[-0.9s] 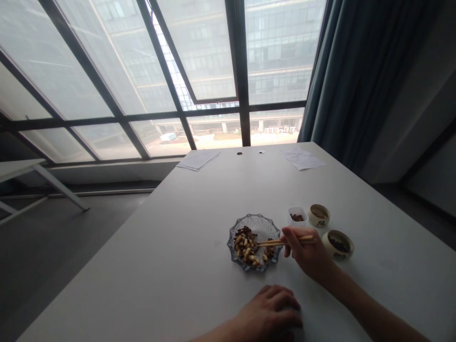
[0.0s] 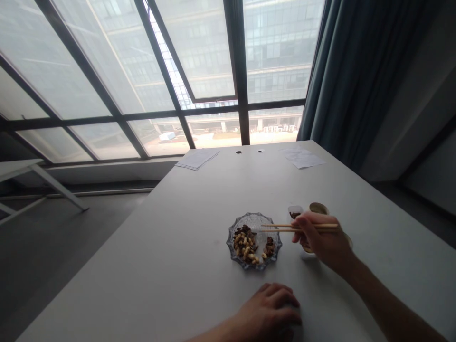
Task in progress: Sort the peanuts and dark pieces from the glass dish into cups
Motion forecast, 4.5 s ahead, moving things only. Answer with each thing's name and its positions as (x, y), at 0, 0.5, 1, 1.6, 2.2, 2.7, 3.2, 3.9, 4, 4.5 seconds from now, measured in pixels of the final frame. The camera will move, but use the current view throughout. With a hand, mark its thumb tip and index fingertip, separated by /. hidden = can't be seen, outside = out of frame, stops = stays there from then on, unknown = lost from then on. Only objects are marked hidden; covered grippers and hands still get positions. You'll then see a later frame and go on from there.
wooden chopsticks: (299, 227) (282, 240) (343, 226) (310, 232) (355, 227) (346, 226) (290, 239) (337, 211) (336, 209) (297, 232)
peanut: hidden (254, 242) (297, 235) (289, 245) (306, 228) hidden hidden hidden hidden hidden
dark piece: hidden hidden hidden hidden hidden hidden (268, 243) (293, 208) hidden hidden
right hand: (295, 215)/(294, 234) (277, 227)/(279, 247) (329, 208)/(333, 228) (295, 216)/(310, 238) (336, 210)/(337, 229) (330, 211)/(330, 232) (280, 230)/(297, 253) (328, 198)/(327, 219) (327, 196)/(329, 216) (289, 221)/(299, 244)

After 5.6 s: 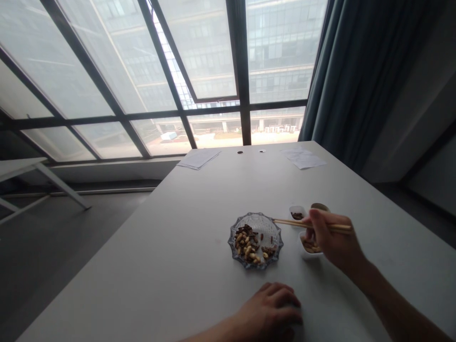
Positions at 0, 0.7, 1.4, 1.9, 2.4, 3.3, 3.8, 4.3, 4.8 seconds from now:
wooden chopsticks: (312, 225) (296, 229) (289, 236) (347, 214) (318, 225) (313, 228) (335, 213) (292, 246) (287, 247)
dark piece: (261, 237) (261, 237) (263, 237) (294, 206) hidden hidden hidden hidden hidden
dark piece: (271, 239) (271, 239) (271, 239) (271, 239) (271, 239) (274, 221) hidden hidden hidden
right hand: (309, 209)/(304, 230) (291, 217)/(294, 236) (282, 223)/(286, 245) (338, 196)/(329, 210) (309, 211)/(310, 231) (309, 213)/(306, 236) (326, 200)/(323, 219) (280, 233)/(295, 257) (275, 237)/(286, 258)

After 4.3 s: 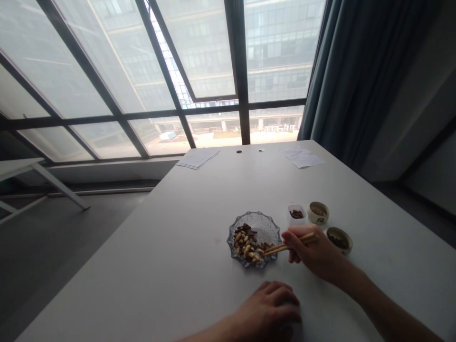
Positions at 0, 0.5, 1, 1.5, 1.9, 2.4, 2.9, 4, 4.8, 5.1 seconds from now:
wooden chopsticks: (290, 244) (285, 246) (359, 220) (316, 228) (286, 239) (337, 211) (336, 208) (330, 216) (294, 239) (290, 241)
peanut: (261, 254) (259, 252) (299, 227) hidden hidden hidden hidden hidden hidden hidden
dark piece: hidden hidden hidden hidden (259, 245) (287, 208) hidden hidden hidden hidden
right hand: (278, 231)/(294, 256) (274, 235)/(285, 256) (346, 197)/(340, 217) (307, 214)/(308, 232) (278, 228)/(285, 248) (326, 195)/(321, 209) (325, 196)/(321, 211) (321, 198)/(315, 212) (283, 232)/(296, 251) (279, 229)/(292, 251)

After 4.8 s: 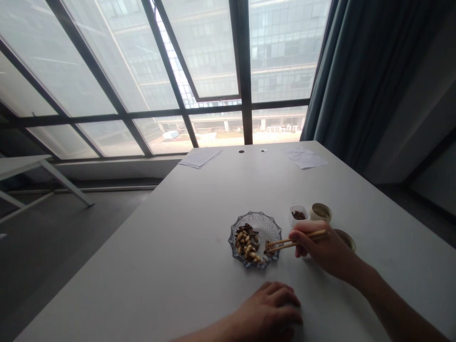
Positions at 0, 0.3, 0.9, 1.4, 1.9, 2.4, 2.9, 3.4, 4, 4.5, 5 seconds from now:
wooden chopsticks: (296, 240) (292, 242) (345, 209) (307, 231) (294, 238) (353, 210) (321, 223) (293, 237) (349, 211) (308, 232) (293, 235)
dark piece: (267, 246) (265, 248) (296, 208) hidden hidden hidden hidden hidden hidden hidden hidden
dark piece: hidden hidden hidden hidden (267, 244) (298, 203) hidden hidden hidden hidden hidden
dark piece: hidden hidden hidden hidden hidden hidden hidden (269, 241) (297, 202) hidden hidden
right hand: (285, 233)/(298, 252) (281, 230)/(294, 252) (336, 193)/(331, 207) (301, 215)/(300, 234) (285, 222)/(290, 245) (344, 189)/(337, 206) (313, 208)/(311, 224) (284, 223)/(289, 245) (340, 193)/(332, 206) (297, 219)/(303, 238) (284, 225)/(293, 244)

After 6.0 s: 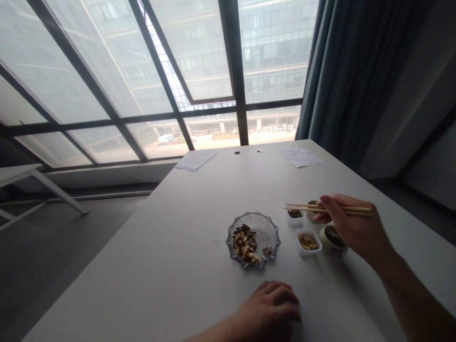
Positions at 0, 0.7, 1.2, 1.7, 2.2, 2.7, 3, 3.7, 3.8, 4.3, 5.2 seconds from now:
wooden chopsticks: (330, 209) (296, 235) (287, 232) (291, 227) (334, 204) (286, 238) (286, 237) (309, 223) (328, 213) (310, 221) (308, 224)
dark piece: hidden hidden hidden hidden hidden (261, 246) (260, 245) (270, 224) (282, 210) hidden hidden
right hand: (315, 197)/(315, 212) (280, 219)/(296, 244) (277, 220)/(287, 241) (285, 213)/(287, 231) (325, 191)/(322, 206) (274, 229)/(286, 246) (276, 223)/(290, 247) (302, 207)/(301, 227) (319, 197)/(316, 217) (301, 208)/(303, 225) (300, 206)/(299, 228)

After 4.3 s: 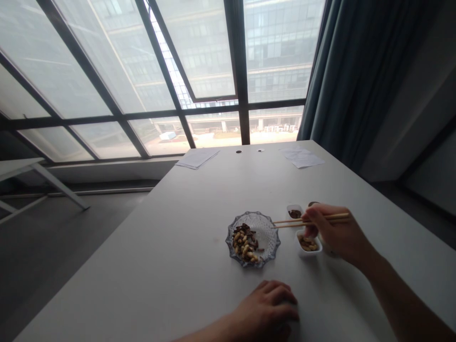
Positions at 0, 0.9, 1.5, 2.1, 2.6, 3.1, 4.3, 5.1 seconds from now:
wooden chopsticks: (312, 221) (310, 224) (286, 241) (284, 240) (324, 219) (317, 218) (284, 235) (321, 218)
dark piece: (261, 250) (261, 250) (260, 246) (259, 245) (280, 216) hidden hidden hidden
dark piece: hidden hidden hidden hidden hidden hidden (255, 234) (276, 211)
right hand: (303, 208)/(304, 226) (302, 206)/(300, 228) (278, 226)/(288, 246) (276, 227)/(292, 249) (316, 202)/(313, 221) (309, 204)/(310, 223) (276, 226)/(282, 244) (313, 201)/(307, 216)

